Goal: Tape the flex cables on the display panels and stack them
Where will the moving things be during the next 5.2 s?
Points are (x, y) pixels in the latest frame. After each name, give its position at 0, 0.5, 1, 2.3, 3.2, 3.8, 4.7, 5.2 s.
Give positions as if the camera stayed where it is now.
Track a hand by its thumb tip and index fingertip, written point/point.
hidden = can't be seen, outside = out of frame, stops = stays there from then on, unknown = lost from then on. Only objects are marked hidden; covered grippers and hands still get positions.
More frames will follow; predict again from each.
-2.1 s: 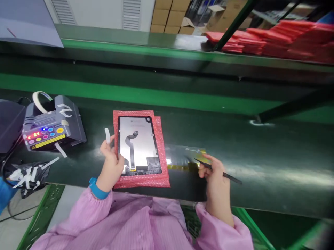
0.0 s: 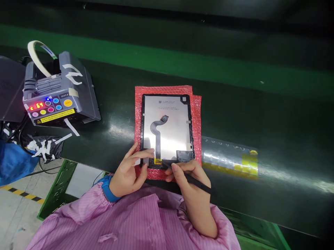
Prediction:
display panel with flex cable: (166, 131) (166, 131) (166, 131) (166, 131) (166, 131) (164, 133) (178, 94) (210, 18)
red bubble-wrap sleeves with a panel: (168, 133) (168, 133) (168, 133) (168, 133) (168, 133) (165, 139) (179, 96) (208, 23)
black tweezers: (190, 178) (190, 178) (219, 185) (173, 124) (208, 116) (213, 133) (215, 70) (247, 49)
white tape strip: (139, 161) (138, 163) hidden (155, 127) (157, 124) (157, 127) (166, 90) (199, 19)
small yellow tape piece: (158, 161) (158, 161) (159, 162) (159, 162) (159, 162) (156, 159) (164, 123) (182, 57)
left hand: (143, 166)/(148, 156) (142, 166)/(145, 157) (144, 175)/(161, 173) (146, 151)/(153, 147) (101, 135)/(106, 135) (132, 137)/(136, 129) (149, 105)/(147, 89) (180, 137)/(189, 125)
right hand: (172, 164)/(176, 175) (172, 164)/(176, 175) (195, 167)/(196, 169) (149, 130)/(172, 126) (184, 108)/(202, 115) (195, 131)/(211, 130) (188, 72)/(211, 68) outside

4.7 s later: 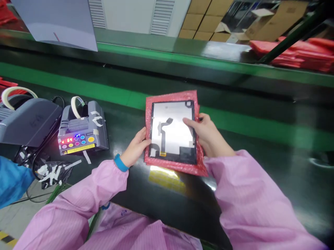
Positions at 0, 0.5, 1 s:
display panel with flex cable: (173, 132) (191, 83) (176, 91)
red bubble-wrap sleeves with a panel: (174, 134) (191, 86) (176, 96)
black tweezers: (199, 119) (219, 106) (235, 95)
white tape strip: (164, 128) (185, 82) hidden
small yellow tape piece: (163, 154) (175, 103) (166, 98)
left hand: (151, 141)/(150, 127) (177, 169)/(185, 159) (197, 183)/(201, 171)
right hand: (180, 118)/(196, 117) (202, 75)/(206, 73) (227, 94)/(229, 93)

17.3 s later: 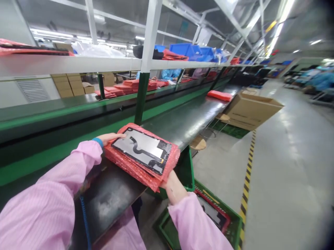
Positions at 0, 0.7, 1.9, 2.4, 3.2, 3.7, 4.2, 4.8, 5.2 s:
black tweezers: hidden hidden hidden hidden (147, 176) (136, 185) (88, 211) (72, 216) (81, 205)
stack of panels in red bubble wrap: (142, 156) (134, 157) (136, 154) stops
display panel on red bubble wrap: (144, 149) (131, 147) (133, 149) (133, 149) (132, 148) (120, 161) (66, 227) (47, 233) (52, 224)
left hand: (130, 136)/(127, 142) (115, 132)/(114, 131) (83, 216)/(86, 196) outside/(61, 231) (118, 217)/(125, 212) (119, 170)/(118, 165) outside/(49, 241) outside outside

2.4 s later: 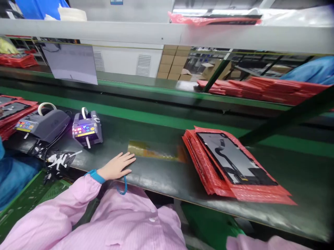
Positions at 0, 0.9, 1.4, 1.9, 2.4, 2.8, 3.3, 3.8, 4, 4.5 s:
black tweezers: hidden (247, 198) (242, 194) (166, 167) (147, 160) (152, 159) (170, 147) (167, 159) (166, 158) (165, 157)
display panel on red bubble wrap: (234, 158) (233, 155) (216, 157) (143, 162) (131, 156) (133, 153) stops
white tape strip: (88, 142) (88, 142) (88, 142) (88, 142) (88, 142) (88, 142) (91, 140) (116, 151) (120, 161) (120, 162)
left hand: (131, 172)/(137, 161) (206, 197)/(208, 200) (223, 164)/(216, 157) (133, 160)/(135, 160) (113, 153)/(117, 154) (117, 155)/(115, 150) (91, 144)/(91, 152) (120, 164)/(122, 155) (126, 175)/(126, 165) (127, 175)/(127, 163)

